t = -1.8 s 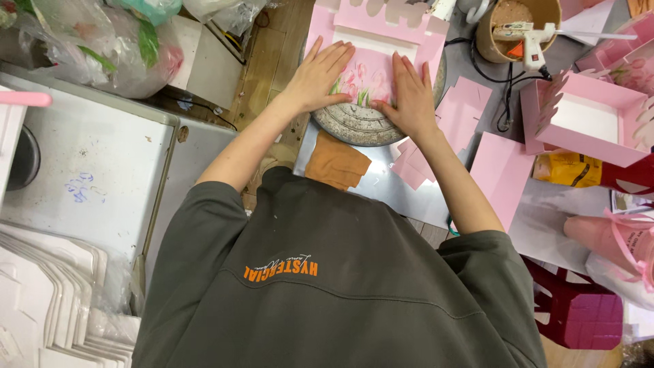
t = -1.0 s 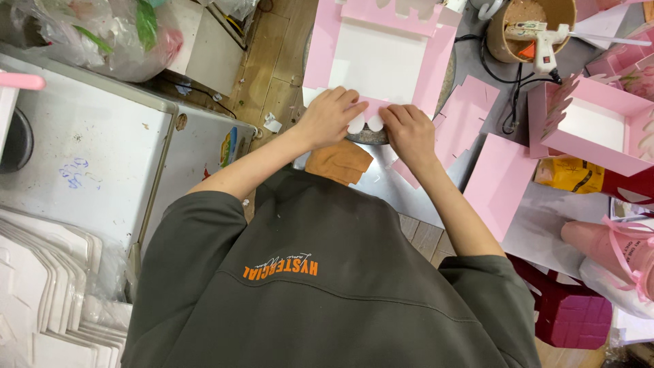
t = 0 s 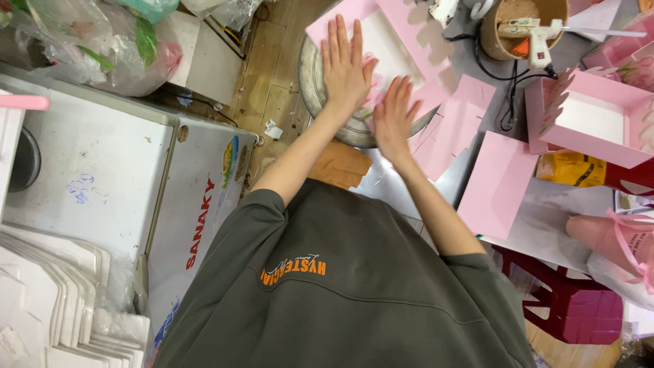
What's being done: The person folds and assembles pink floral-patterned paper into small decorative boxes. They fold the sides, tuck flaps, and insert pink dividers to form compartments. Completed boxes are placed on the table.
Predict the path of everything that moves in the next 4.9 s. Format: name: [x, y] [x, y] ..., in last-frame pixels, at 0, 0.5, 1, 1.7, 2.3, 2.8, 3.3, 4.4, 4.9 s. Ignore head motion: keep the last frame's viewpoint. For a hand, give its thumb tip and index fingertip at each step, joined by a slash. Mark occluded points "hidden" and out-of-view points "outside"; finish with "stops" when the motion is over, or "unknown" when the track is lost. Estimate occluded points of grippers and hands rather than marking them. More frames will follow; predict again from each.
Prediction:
pink floral paper box: [382, 55] [389, 71] [380, 66] [387, 66] [386, 66] [406, 65] [407, 99] [373, 147] [365, 132]
left hand: [381, 52]/[357, 10] [371, 62]/[371, 7] [329, 112]/[346, 92] [352, 141]/[351, 97] [347, 121]/[338, 88] [348, 96]/[340, 70] [331, 106]/[345, 93] [313, 86]/[330, 61] [319, 99]/[321, 44]
right hand: [376, 97]/[397, 69] [391, 120]/[407, 77] [417, 120]/[427, 96] [379, 127]/[373, 117] [376, 122]/[364, 113] [368, 122]/[361, 113] [352, 132]/[360, 127] [465, 89]/[440, 82] [409, 134]/[415, 104]

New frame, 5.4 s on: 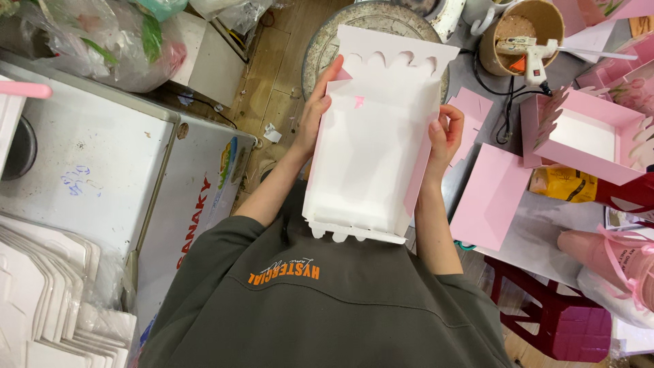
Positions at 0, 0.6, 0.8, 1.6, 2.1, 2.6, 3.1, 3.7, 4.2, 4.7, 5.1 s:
pink floral paper box: [370, 143] [374, 147] [375, 148] [370, 177] [369, 164] [369, 168] [361, 169] [368, 154] [394, 95] [351, 120] [353, 124]
left hand: [330, 100]/[339, 58] [325, 84]/[336, 69] [326, 83]/[339, 72] [343, 109]/[339, 100] [348, 105]/[349, 104] [347, 108]/[353, 93] [347, 94]/[356, 91] [351, 82]/[357, 79] [351, 95]/[337, 51] [327, 84]/[349, 39] [334, 88]/[323, 73]
right hand: [432, 122]/[437, 111] [449, 123]/[453, 105] [455, 121]/[451, 108] [416, 128]/[424, 128] [426, 126]/[420, 117] [411, 129]/[426, 109] [409, 133]/[415, 115] [423, 111]/[427, 97] [454, 96]/[475, 79] [429, 142]/[436, 110] [396, 103]/[404, 99]

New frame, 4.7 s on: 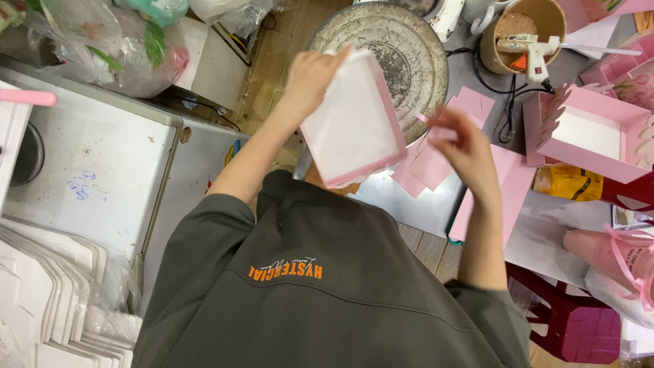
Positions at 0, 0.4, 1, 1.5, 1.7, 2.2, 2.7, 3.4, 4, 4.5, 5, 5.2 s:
pink floral paper box: [350, 121] [353, 124] [380, 148] [371, 163] [370, 172] [367, 180] [368, 179] [368, 177] [369, 175] [368, 172] [366, 155] [369, 114]
left hand: [326, 85]/[347, 41] [333, 89]/[321, 74] [346, 118]/[334, 100] [340, 122]/[342, 121] [337, 124]/[329, 119] [346, 135]/[349, 128] [345, 137]/[353, 128] [348, 117]/[359, 106] [339, 124]/[342, 123] [346, 129]/[348, 125] [350, 103]/[353, 101] [323, 103]/[317, 66]
right hand: [429, 141]/[435, 110] [396, 103]/[404, 99] [426, 143]/[432, 138] [421, 152]/[420, 150] [427, 157]/[419, 153] [418, 155]/[424, 148] [413, 147]/[425, 146] [410, 156]/[411, 137] [416, 144]/[419, 140] [410, 144]/[408, 129] [423, 123]/[427, 112] [455, 135]/[470, 132]

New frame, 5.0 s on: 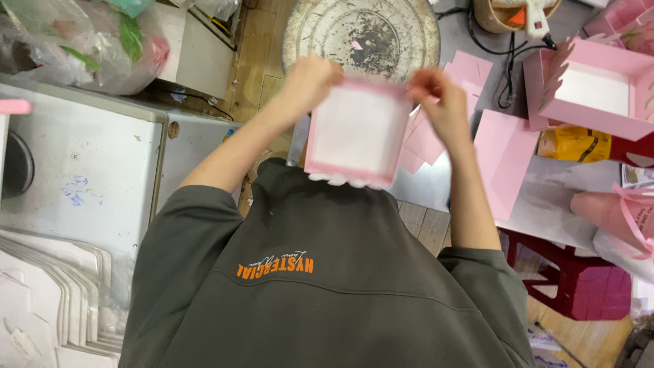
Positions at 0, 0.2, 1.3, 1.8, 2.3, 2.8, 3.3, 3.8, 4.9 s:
pink floral paper box: [358, 131] [357, 86] [351, 59] stops
large pink folding insert sheet: [503, 164] [503, 164] [503, 164] [508, 171] [584, 137] [480, 85] [372, 205] [348, 173] [475, 46]
left hand: [337, 77]/[341, 74] [308, 80]/[298, 39] [376, 157]/[387, 129] [375, 178]/[383, 162] [404, 181]/[419, 141] [392, 102]/[400, 46] [321, 150]/[359, 153] [370, 132]/[375, 114] [409, 99]/[399, 28]
right hand: [415, 90]/[419, 78] [452, 100]/[467, 96] [454, 172]/[515, 166] [463, 175]/[479, 172] [534, 173]/[542, 162] [470, 130]/[473, 105] [441, 189]/[413, 158] [383, 151]/[385, 139] [464, 73]/[459, 65]

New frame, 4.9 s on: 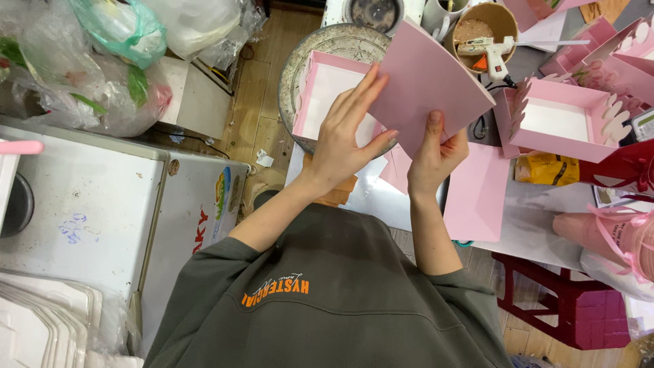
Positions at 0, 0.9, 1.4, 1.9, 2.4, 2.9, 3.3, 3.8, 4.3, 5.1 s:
pink floral paper box: [329, 94] [329, 94] [329, 94] [329, 94] [329, 94] [359, 104] [364, 106] [358, 108] [354, 104] [354, 104]
large pink folding insert sheet: [429, 90] [403, 138] [354, 101] [369, 126] [359, 91] [361, 107] [368, 107] [364, 109] [346, 110] [346, 110]
round worn metal turntable: [337, 87] [337, 87] [337, 87] [337, 87] [337, 87] [337, 87] [337, 87] [351, 95] stops
left hand: [393, 134]/[380, 77] [388, 155]/[387, 96] [344, 110]/[346, 102] [330, 113]/[322, 109] [324, 90]/[301, 58] [352, 110]/[350, 82] [365, 121]/[363, 89] [373, 147]/[368, 83] [371, 171]/[376, 142] [346, 172]/[358, 148]
right hand: [439, 111]/[434, 105] [393, 161]/[393, 143] [384, 163]/[420, 127] [400, 164]/[394, 149] [383, 128]/[384, 113] [364, 148]/[400, 118] [355, 163]/[380, 130] [402, 171]/[405, 160] [439, 208]/[473, 192] [392, 168]/[430, 149]

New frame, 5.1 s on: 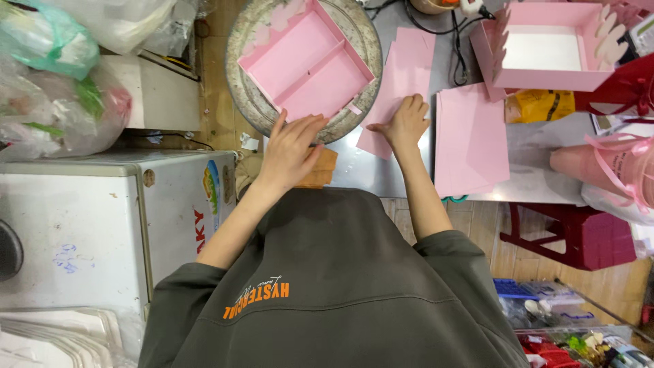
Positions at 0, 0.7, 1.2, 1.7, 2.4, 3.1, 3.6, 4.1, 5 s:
pink floral paper box: [306, 67] [306, 67] [306, 67] [306, 67] [299, 68] [295, 55] [307, 67] [317, 66] [313, 81]
small pink slotted divider strip: [396, 97] [415, 94] [391, 155] [305, 55] [309, 61] [305, 64] [321, 71] [322, 66] [314, 82]
round worn metal turntable: [304, 65] [304, 65] [304, 65] [304, 65] [304, 60] [304, 52] [305, 55] [306, 58] [307, 73]
left hand: [317, 146]/[324, 119] [336, 147]/[350, 116] [371, 132]/[370, 126] [294, 42]/[294, 44] [300, 45]/[306, 48] [299, 44]/[299, 44] [302, 64]/[309, 65] [312, 64]/[313, 56] [273, 61]/[261, 36]
right hand: [372, 128]/[409, 100] [392, 122]/[446, 81] [393, 146]/[383, 114] [327, 61]/[330, 51] [317, 80]/[320, 54] [313, 81]/[313, 64] [333, 85]/[325, 72] [338, 84]/[336, 74] [381, 91]/[388, 76]

